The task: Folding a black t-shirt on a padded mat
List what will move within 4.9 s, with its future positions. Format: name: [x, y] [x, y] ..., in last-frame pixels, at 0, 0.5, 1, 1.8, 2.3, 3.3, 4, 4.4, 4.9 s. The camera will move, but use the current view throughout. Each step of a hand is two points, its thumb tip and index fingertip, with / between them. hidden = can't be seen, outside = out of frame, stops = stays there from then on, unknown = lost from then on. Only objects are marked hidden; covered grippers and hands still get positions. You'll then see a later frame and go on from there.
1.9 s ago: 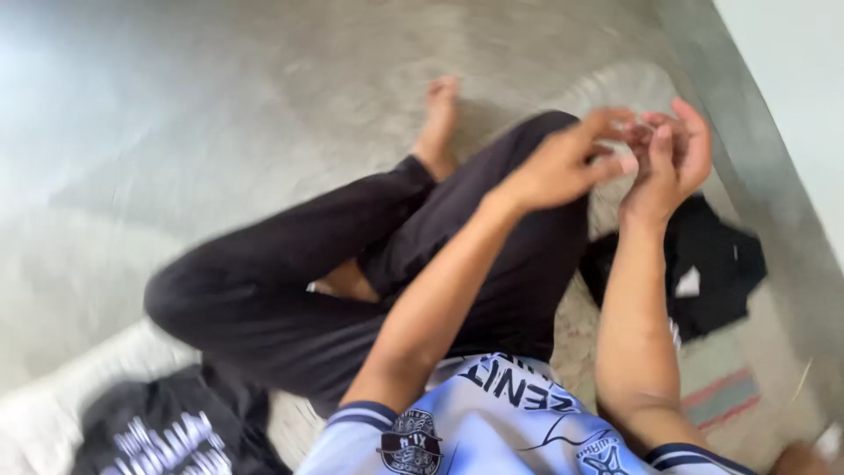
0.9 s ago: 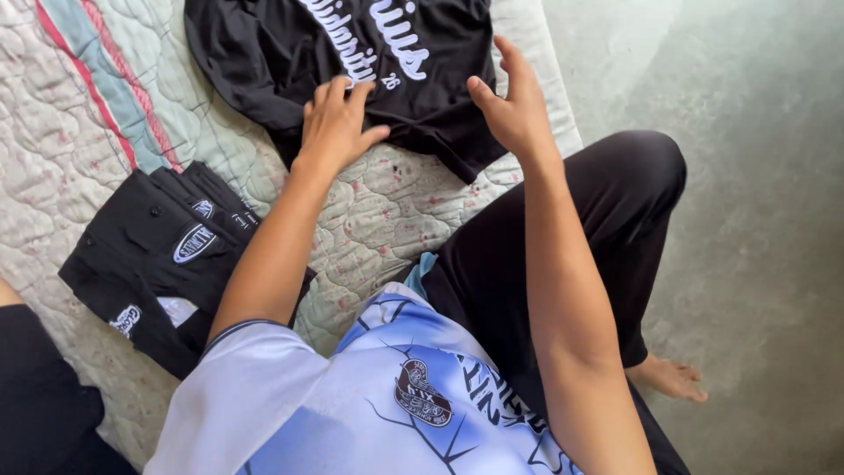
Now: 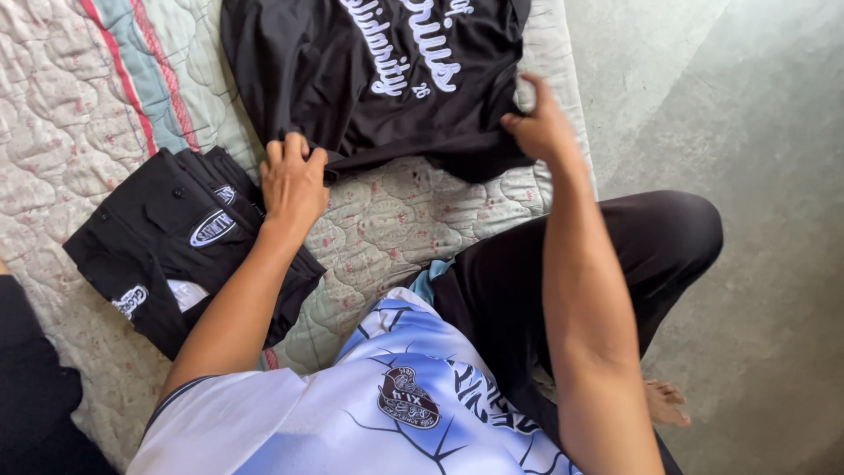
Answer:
black t-shirt with white script lettering: [372, 73] [378, 81] [485, 81] [473, 115] [525, 103] [509, 98] [518, 105] [516, 98] [497, 103]
left hand: [323, 189]/[318, 167] [319, 214]/[331, 157] [411, 190]/[430, 151] [411, 224]/[414, 192] [436, 236]/[451, 224] [469, 213]/[436, 169] [466, 225]/[469, 224] [435, 204]/[435, 202] [421, 239]/[409, 228]
right hand: [505, 118]/[521, 76] [575, 95]/[536, 89] [709, 75]/[676, 55] outside [659, 30]/[665, 16] [625, 43]/outside [697, 13]/outside [716, 11]/outside outside

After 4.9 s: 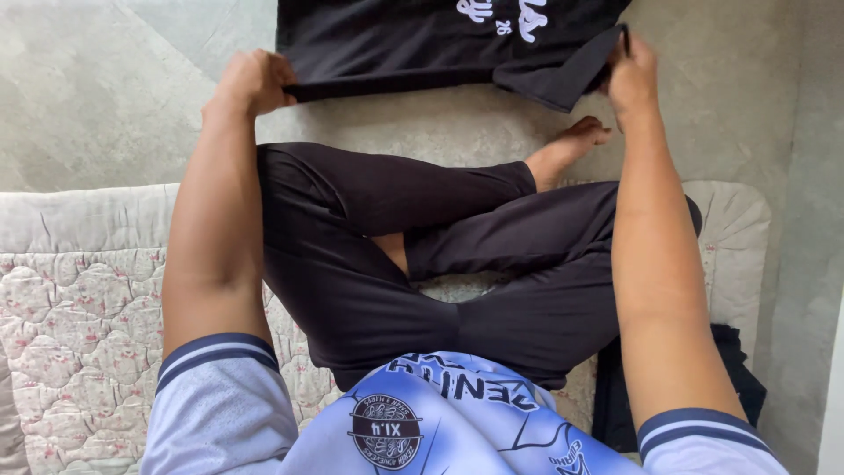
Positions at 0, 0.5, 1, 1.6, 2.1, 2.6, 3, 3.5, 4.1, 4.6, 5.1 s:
black t-shirt with white script lettering: [446, 40] [436, 53] [441, 26] [441, 26] [441, 26] [427, 51] [429, 60] [435, 49] [434, 41] [435, 35] [430, 26]
left hand: [294, 103]/[292, 85] [338, 69]/[322, 16] [359, 64]/outside outside outside [371, 153]/[366, 125] [368, 124]/[373, 134] [328, 117]/[337, 77] [271, 43]/[267, 38] [283, 12]/[282, 18] [262, 25]/[261, 14]
right hand: [617, 30]/[605, 45] [548, 55]/[557, 9] [525, 72]/[547, 15] [495, 79]/[525, 8] [497, 75]/[528, 6] [531, 77]/[539, 61] [565, 85]/[552, 73] [602, 29]/[605, 49] [583, 13]/outside [586, 17]/outside outside

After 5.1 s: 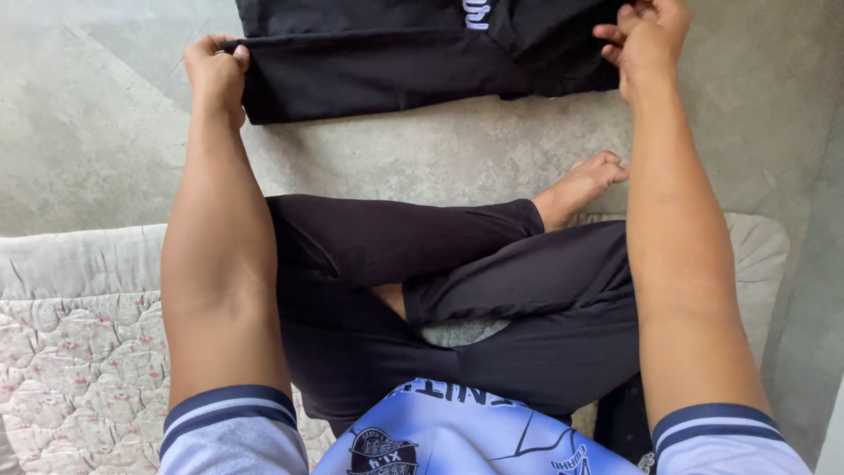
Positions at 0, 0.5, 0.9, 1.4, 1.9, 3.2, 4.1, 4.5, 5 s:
black t-shirt with white script lettering: [435, 46] [427, 33] [438, 42] [444, 66] [443, 67] [441, 40] [509, 51] [521, 84] [521, 84]
left hand: [242, 53]/[240, 42] [253, 41]/[243, 31] [256, 66]/[223, 47] [251, 102]/[246, 102] [253, 79]/[232, 77] [469, 97]/[490, 58] [538, 161]/[551, 87] [512, 126]/[478, 62] [420, 97]/[370, 36]
right hand: [623, 11]/outside outside [612, 49]/[613, 49] [606, 82]/[613, 74] [593, 59]/[595, 63] [637, 80]/[613, 66] [579, 79]/[600, 70] [520, 99]/[541, 92] [535, 103]/[572, 99]

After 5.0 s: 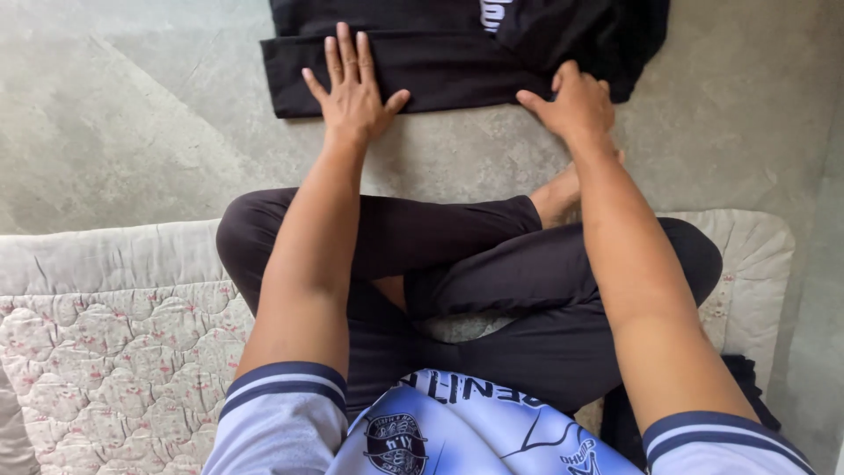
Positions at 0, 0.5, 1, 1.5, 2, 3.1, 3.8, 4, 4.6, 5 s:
black t-shirt with white script lettering: [464, 46] [464, 46] [462, 33] [446, 22] [481, 28] [391, 44] [385, 22] [385, 19] [385, 13] [388, 20]
left hand: [409, 92]/[359, 35] [388, 83]/[330, 37] [280, 53]/[272, 17] [276, 17]/[264, 8] [394, 68]/[366, 11] [404, 59]/[402, 26] [430, 12]/[426, 7] outside outside [442, 13]/[440, 10]
right hand: [520, 95]/[557, 91] [535, 103]/[555, 106] [502, 59]/[493, 32] [478, 29]/[477, 22] [425, 77]/[427, 26] [541, 61]/[549, 54] [537, 30]/[541, 23] [552, 14]/[541, 19] outside [527, 20]/[530, 19]

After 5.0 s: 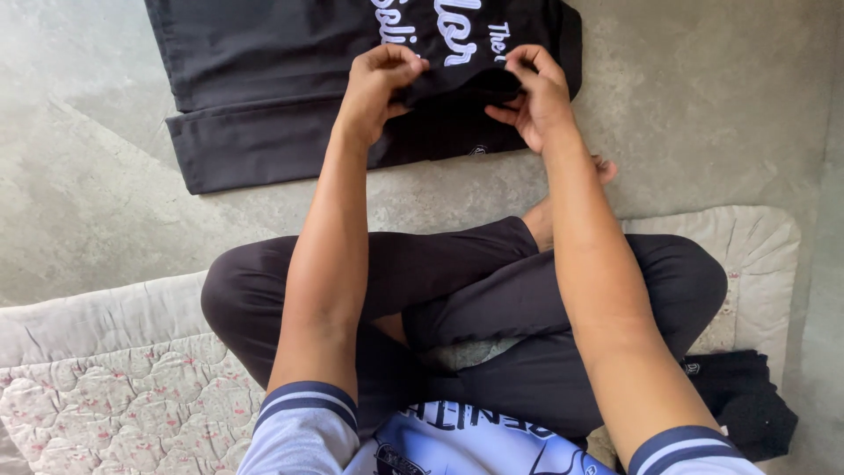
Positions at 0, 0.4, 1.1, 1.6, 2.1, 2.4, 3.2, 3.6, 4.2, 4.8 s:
black t-shirt with white script lettering: [363, 79] [364, 78] [365, 92] [365, 92] [365, 92] [365, 92] [365, 92] [381, 114] [409, 144] [406, 141]
left hand: [418, 66]/[416, 65] [414, 100]/[401, 61] [444, 95]/[427, 70] [463, 122]/[448, 73] [466, 123]/[446, 72] [466, 122]/[447, 71] [468, 127]/[447, 74] [373, 112]/[319, 74] [402, 160]/[350, 116] [368, 146]/[330, 120]
right hand: [508, 62]/[510, 61] [515, 78]/[532, 47] [491, 95]/[509, 54] [457, 129]/[481, 78] [555, 107]/[554, 81] [534, 99]/[541, 82] [461, 127]/[494, 75] [462, 145]/[501, 78] [495, 184]/[531, 118] [505, 169]/[530, 127]

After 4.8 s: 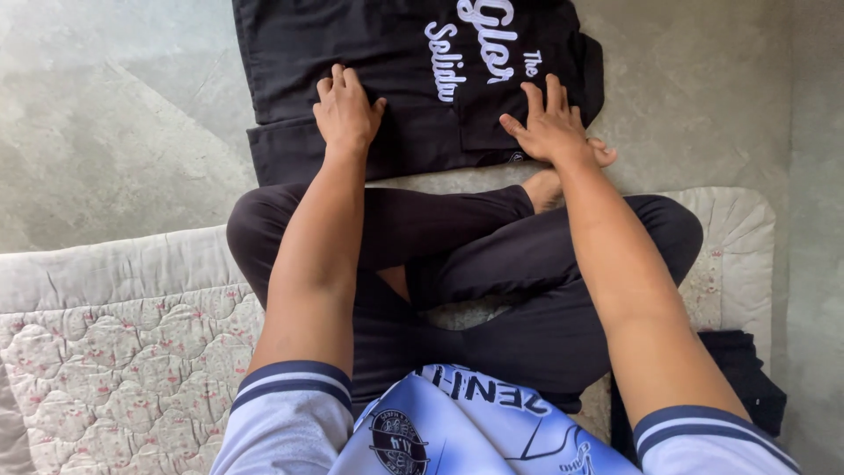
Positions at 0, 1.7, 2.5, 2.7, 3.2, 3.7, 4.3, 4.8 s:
black t-shirt with white script lettering: [419, 79] [406, 58] [410, 30] [419, 32] [416, 43] [403, 24] [409, 66] [412, 72]
left hand: [382, 103]/[350, 76] outside outside outside outside outside [238, 53]/[219, 33] [235, 71]/[222, 24]

